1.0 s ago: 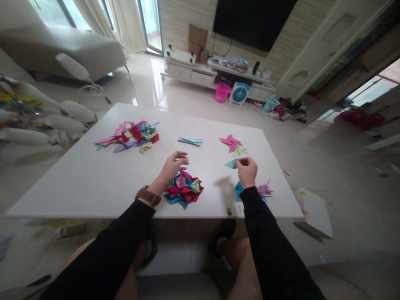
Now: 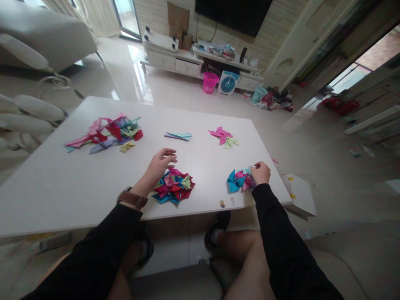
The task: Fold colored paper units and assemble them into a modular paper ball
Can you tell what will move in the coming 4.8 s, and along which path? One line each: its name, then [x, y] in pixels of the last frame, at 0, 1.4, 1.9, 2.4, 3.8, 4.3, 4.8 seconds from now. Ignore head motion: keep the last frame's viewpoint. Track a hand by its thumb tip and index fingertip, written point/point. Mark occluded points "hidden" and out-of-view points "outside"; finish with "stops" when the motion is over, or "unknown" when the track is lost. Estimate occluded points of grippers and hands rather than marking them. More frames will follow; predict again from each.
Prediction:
left hand: [176, 157]/[176, 153] [177, 149]/[187, 142] [186, 150]/[196, 141] [189, 152]/[201, 144] [191, 156]/[200, 144] [192, 157]/[198, 144] [191, 160]/[195, 143]

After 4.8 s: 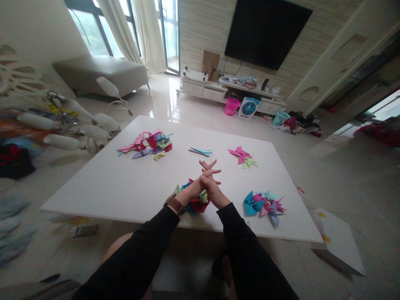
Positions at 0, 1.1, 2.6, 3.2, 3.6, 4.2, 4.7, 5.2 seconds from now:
gold folded paper unit: [159, 157] [159, 157] hidden [212, 169] [203, 168] [190, 164] [203, 165] [211, 167]
left hand: [214, 175]/[218, 160] [198, 166]/[204, 156] unknown
right hand: [199, 176]/[197, 162] [186, 180]/[191, 159] [213, 182]/[220, 164] [216, 185]/[222, 167] [215, 183]/[218, 167] [197, 177]/[198, 165] [213, 179]/[215, 168] [217, 176]/[216, 168]

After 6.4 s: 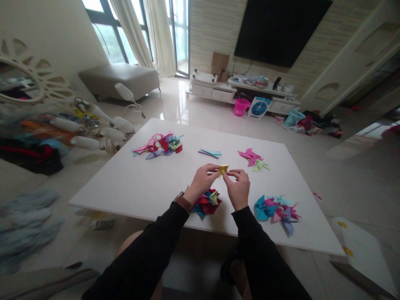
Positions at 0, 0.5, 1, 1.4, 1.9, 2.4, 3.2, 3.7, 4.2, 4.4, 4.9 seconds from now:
gold folded paper unit: [223, 170] [229, 168] [227, 170] [216, 175] [211, 184] [210, 186] hidden hidden hidden hidden hidden
left hand: [221, 171]/[224, 168] [227, 174]/[230, 168] [219, 171]/[222, 167] [203, 165]/[207, 164] [195, 162]/[198, 160] [199, 166]/[203, 164] [233, 181]/[238, 178] [230, 182]/[236, 179] [223, 184]/[229, 179] stops
right hand: [225, 171]/[225, 174] [228, 170]/[229, 173] [230, 170]/[230, 172] [219, 174]/[218, 176] [214, 182]/[214, 185] [212, 181]/[212, 176] [240, 165]/[245, 155] [233, 167]/[240, 155] [224, 169]/[232, 155] stops

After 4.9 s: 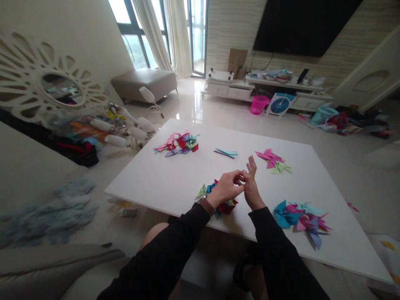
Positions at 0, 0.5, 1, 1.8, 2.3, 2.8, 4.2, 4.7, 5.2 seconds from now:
lavender paper crane: [173, 152] [173, 152] [173, 152] [173, 152] [173, 152] [173, 152] [173, 152] [181, 161] [194, 177]
left hand: [243, 185]/[247, 182] [244, 187]/[248, 181] [239, 187]/[244, 183] [242, 191]/[245, 193] unknown
right hand: [242, 171]/[251, 157] [242, 172]/[251, 157] [237, 172]/[245, 157] [239, 178]/[245, 162] [241, 167]/[240, 153] [243, 169]/[236, 157] [267, 186]/[265, 168] [253, 188]/[252, 170] [241, 192]/[242, 177]

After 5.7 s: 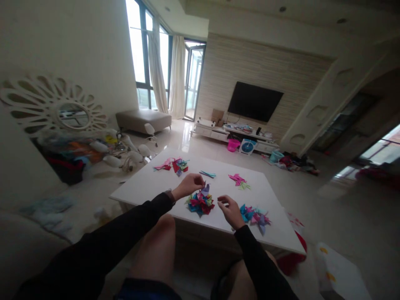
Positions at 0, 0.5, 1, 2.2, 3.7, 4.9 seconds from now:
lavender paper crane: [206, 189] [232, 216] [245, 222] [245, 203] stops
left hand: [204, 187]/[203, 185] [233, 216]/[230, 205] [248, 226]/[244, 214] [205, 185]/[207, 185] [211, 201]/[217, 194] [213, 201]/[217, 191]
right hand: [217, 202]/[217, 201] [233, 219]/[234, 212] [250, 224]/[249, 218] [249, 203]/[250, 202] [205, 191]/[210, 182] [206, 192]/[215, 182]

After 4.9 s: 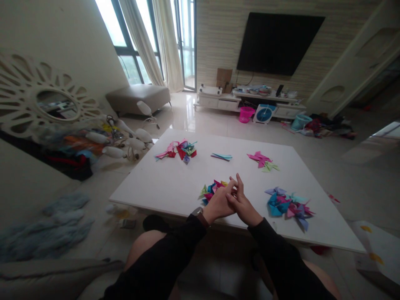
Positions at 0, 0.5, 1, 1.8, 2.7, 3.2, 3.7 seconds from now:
left hand: [238, 204]/[242, 188] [238, 205]/[241, 187] [239, 205]/[241, 187] [240, 206]/[240, 187] [239, 206]/[242, 188] [228, 202]/[231, 191] unknown
right hand: [226, 193]/[237, 173] [227, 193]/[237, 174] [227, 194]/[239, 173] [226, 193]/[238, 173] [229, 193]/[238, 173] [197, 203]/[201, 210] [180, 172]/[191, 179]

